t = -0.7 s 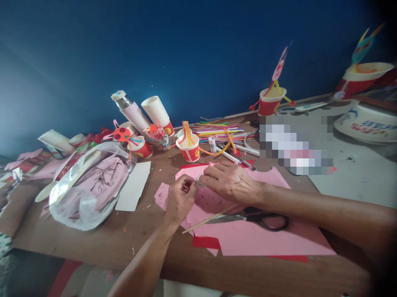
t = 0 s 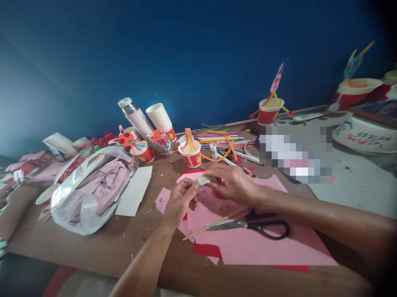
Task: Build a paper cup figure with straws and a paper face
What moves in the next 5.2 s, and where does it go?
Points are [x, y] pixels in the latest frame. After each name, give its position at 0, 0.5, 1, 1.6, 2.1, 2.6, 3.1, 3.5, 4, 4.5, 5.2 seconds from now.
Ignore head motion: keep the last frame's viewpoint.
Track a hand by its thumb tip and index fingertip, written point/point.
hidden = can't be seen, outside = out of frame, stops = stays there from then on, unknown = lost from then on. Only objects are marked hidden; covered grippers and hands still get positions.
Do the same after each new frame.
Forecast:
clear tape roll: [203, 180] [202, 177] [204, 179] [205, 172] [203, 175] [208, 177] [208, 170] [211, 163] [209, 168] [209, 169] [208, 174]
left hand: [198, 185]/[196, 191] [187, 185]/[185, 190] [188, 180]/[192, 188] [189, 185]/[186, 188] [187, 187]/[186, 189] [197, 189]/[195, 192] [194, 187]/[194, 190] [197, 186]/[200, 181] [189, 189]/[203, 186] [199, 186]/[195, 174] [201, 185]/[200, 180]
right hand: [211, 181]/[204, 178] [208, 179]/[203, 173] [211, 181]/[204, 177] [211, 169]/[208, 171] [208, 174]/[204, 174] [213, 174]/[206, 170] [210, 170]/[208, 168] [218, 162]/[209, 155] [218, 166]/[208, 159] [215, 168]/[207, 161] [215, 170]/[204, 166]

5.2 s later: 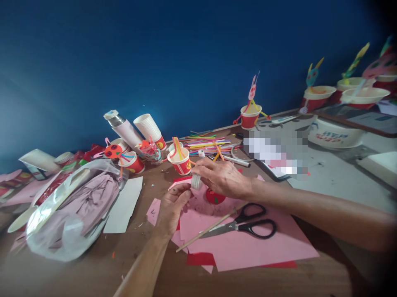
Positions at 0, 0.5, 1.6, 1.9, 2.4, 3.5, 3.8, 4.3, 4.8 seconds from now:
left hand: [191, 192]/[190, 187] [193, 194]/[191, 193] [185, 194]/[185, 195] [185, 192]/[184, 195] [189, 194]/[192, 186] [189, 192]/[188, 191] [188, 192]/[185, 188] [187, 191]/[184, 181] [192, 196]/[194, 187]
right hand: [203, 176]/[192, 173] [204, 175]/[194, 169] [199, 179]/[197, 179] [205, 173]/[198, 168] [205, 171]/[198, 166] [201, 177]/[195, 173] [202, 177]/[197, 174] [201, 177]/[196, 173] [199, 181]/[195, 177]

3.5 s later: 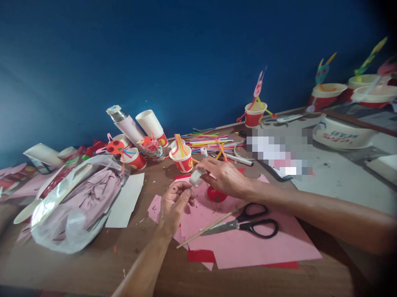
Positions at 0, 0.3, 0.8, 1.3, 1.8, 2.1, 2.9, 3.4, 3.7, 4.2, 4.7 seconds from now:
clear tape roll: [197, 177] [197, 178] [198, 177] [197, 182] [196, 183] [194, 183] [176, 177] [174, 197] [175, 196] [185, 170] [180, 176]
black-handled scissors: [239, 224] [239, 224] [239, 224] [239, 224] [239, 224] [239, 224] [239, 224] [239, 226] [238, 226] [236, 220] [246, 229]
wooden stick: [210, 227] [210, 227] [210, 227] [210, 227] [210, 227] [210, 227] [210, 227] [212, 236] [214, 227] stops
left hand: [190, 190]/[189, 188] [189, 190]/[187, 186] [189, 188]/[186, 178] [194, 194]/[196, 185] [194, 196]/[198, 190] [190, 194]/[192, 191] [171, 189]/[172, 189] [169, 210]/[168, 217] [173, 208]/[176, 206] [180, 180]/[180, 185] [176, 184]/[180, 182]
right hand: [203, 175]/[197, 170] [204, 175]/[200, 172] [203, 175]/[198, 170] [201, 179]/[197, 175] [200, 181]/[196, 177] [200, 183]/[191, 172] [243, 166]/[243, 171] [248, 212]/[241, 210] [257, 226]/[244, 218] [253, 210]/[245, 215] [267, 229]/[261, 234]

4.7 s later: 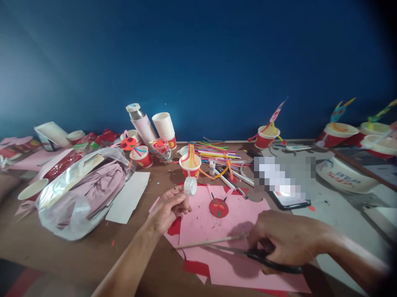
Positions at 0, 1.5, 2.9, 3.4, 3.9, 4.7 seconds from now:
clear tape roll: [190, 186] [201, 191] [203, 195] [192, 188] stops
black-handled scissors: [247, 252] [216, 213] [220, 219] [235, 204] [234, 210] [230, 224]
left hand: [186, 194]/[190, 192] [194, 205]/[196, 197] [197, 207]/[198, 207] [187, 200]/[191, 197] [192, 201]/[192, 193] [200, 206]/[195, 194]
right hand: [268, 257]/[260, 260] [234, 227]/[224, 236] [230, 237]/[220, 230] [255, 215]/[236, 201] unknown

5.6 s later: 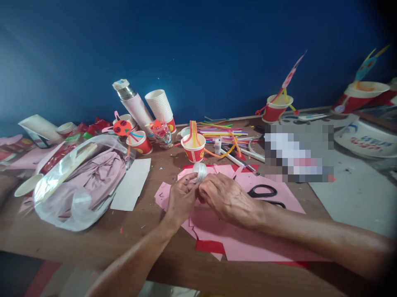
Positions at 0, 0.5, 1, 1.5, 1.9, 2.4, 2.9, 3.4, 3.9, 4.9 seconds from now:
clear tape roll: [200, 172] [193, 168] [202, 171] [225, 162] [226, 175] hidden hidden hidden hidden [201, 175]
small piece of clear tape: hidden hidden hidden [193, 180] [190, 174] [193, 175] [193, 177] [197, 174] [196, 183] [196, 205]
left hand: [204, 183]/[199, 173] [198, 178]/[194, 170] [204, 186]/[199, 171] [199, 181]/[198, 170] [191, 176]/[190, 167] [186, 178]/[184, 161] [194, 182]/[188, 163] [196, 187]/[195, 169] [203, 197]/[200, 175] [171, 141]/[174, 136]
right hand: [207, 191]/[205, 197] [209, 183]/[207, 188] [205, 174]/[206, 180] [237, 168]/[235, 167] [235, 178]/[233, 179] [201, 174]/[196, 180] [195, 176]/[196, 188] [199, 176]/[199, 187] [199, 180]/[200, 189] [204, 199]/[206, 208]

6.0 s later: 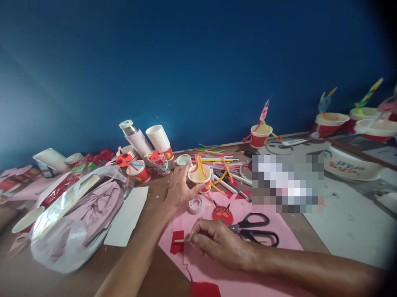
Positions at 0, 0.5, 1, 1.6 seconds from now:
left hand: [203, 185]/[192, 163] [176, 163]/[176, 155] [176, 167]/[179, 161] [169, 173]/[171, 173]
right hand: [196, 235]/[197, 247] [196, 236]/[195, 247] [196, 237]/[194, 248] [194, 244]/[194, 255]

